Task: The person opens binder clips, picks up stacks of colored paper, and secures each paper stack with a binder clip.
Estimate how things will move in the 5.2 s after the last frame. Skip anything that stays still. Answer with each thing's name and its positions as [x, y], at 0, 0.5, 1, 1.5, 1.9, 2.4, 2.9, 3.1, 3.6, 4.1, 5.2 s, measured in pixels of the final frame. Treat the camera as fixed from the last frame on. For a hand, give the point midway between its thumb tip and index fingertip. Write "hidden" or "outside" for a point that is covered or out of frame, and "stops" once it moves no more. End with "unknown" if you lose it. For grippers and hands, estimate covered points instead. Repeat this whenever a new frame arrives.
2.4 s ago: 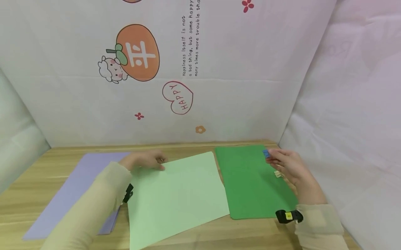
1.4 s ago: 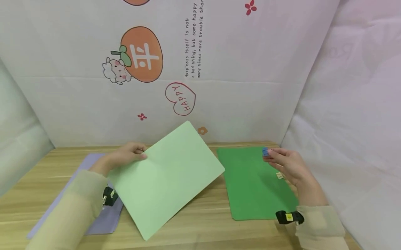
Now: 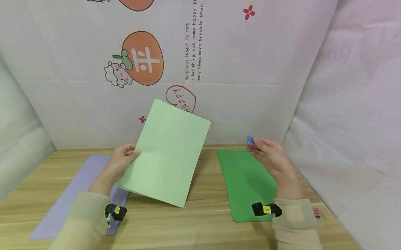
light green paper stack: [168, 153] [172, 145] [172, 132] [179, 126] [183, 127] [184, 128] [184, 128] [185, 129] [186, 130] [188, 130] [187, 142]
blue binder clip: [250, 141] [242, 139] [230, 138] [226, 135] [228, 134] [227, 134] [227, 135] [227, 135] [226, 135] [224, 136] [221, 139]
left hand: [145, 150] [147, 148] [145, 142] [150, 138] [154, 138] [155, 139] [156, 139] [156, 139] [157, 139] [159, 140] [159, 151]
right hand: [255, 140] [248, 138] [236, 137] [232, 133] [235, 132] [235, 132] [235, 132] [235, 133] [233, 133] [231, 133] [227, 137]

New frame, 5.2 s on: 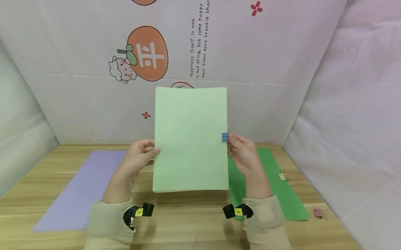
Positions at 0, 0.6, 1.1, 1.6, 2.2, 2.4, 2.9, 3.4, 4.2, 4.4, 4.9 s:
light green paper stack: [191, 139] [188, 150] [187, 159] [188, 167] [188, 174] [188, 176] [189, 178] stops
blue binder clip: [225, 138] [218, 146] [215, 153] [215, 159] [214, 166] [214, 168] [215, 170] [216, 171] stops
left hand: [163, 148] [164, 153] [166, 161] [168, 167] [168, 173] [168, 174] [167, 177] [168, 179] [165, 177] [160, 171] [146, 176]
right hand: [231, 135] [224, 144] [222, 151] [220, 157] [219, 165] [219, 166] [219, 168] [221, 166] [222, 165] [223, 163] [237, 157]

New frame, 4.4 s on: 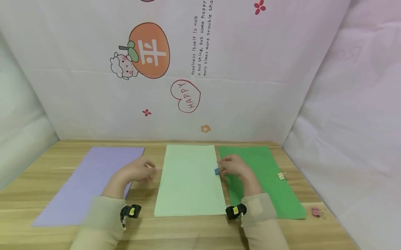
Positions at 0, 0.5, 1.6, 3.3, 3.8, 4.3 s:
purple paper stack: [91, 183] [91, 183] [102, 182] [113, 179] stops
pink binder clip: [317, 212] [317, 212] [317, 212] hidden hidden [303, 178]
left hand: [160, 169] [147, 174] [124, 189] [134, 186] stops
right hand: [223, 162] [237, 156] [292, 160] unknown

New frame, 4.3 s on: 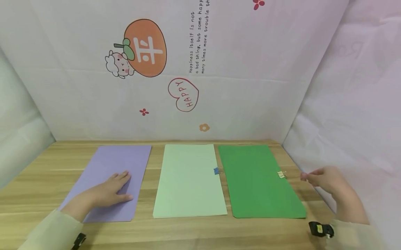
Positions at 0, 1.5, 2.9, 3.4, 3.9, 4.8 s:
purple paper stack: [111, 181] hidden hidden hidden [108, 174] [113, 151]
pink binder clip: [304, 177] [257, 142] [250, 145] [255, 140] [257, 139] [252, 139]
right hand: [307, 177] [262, 140] [254, 143] [262, 139] [263, 138] [257, 138]

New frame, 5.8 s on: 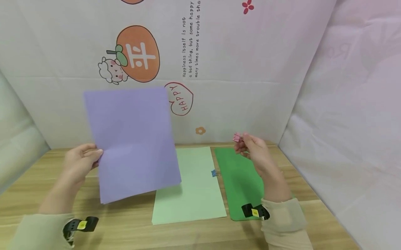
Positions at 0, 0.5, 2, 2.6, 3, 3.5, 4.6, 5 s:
purple paper stack: [133, 142] [152, 143] [178, 134] [180, 135] [179, 134] [181, 134] stops
pink binder clip: [237, 138] [233, 138] [231, 132] [229, 133] [229, 133] [228, 134] [226, 136] [224, 136]
left hand: [104, 148] [122, 148] [146, 140] [146, 140] [146, 140] [147, 139] [149, 139] [150, 139]
right hand: [243, 139] [238, 139] [237, 131] [235, 130] [235, 130] [234, 131] [231, 133] [230, 132]

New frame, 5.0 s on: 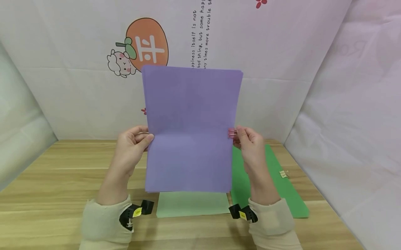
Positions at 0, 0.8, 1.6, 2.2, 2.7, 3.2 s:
purple paper stack: [191, 131] [187, 131] [163, 133] [147, 137] [133, 146] [120, 157]
pink binder clip: [232, 133] [227, 133] [203, 136] [186, 137] [170, 144] [158, 152]
left hand: [157, 134] [154, 136] [130, 136] [115, 139] [101, 146] [91, 154]
right hand: [238, 129] [232, 130] [209, 135] [190, 136] [173, 143] [160, 152]

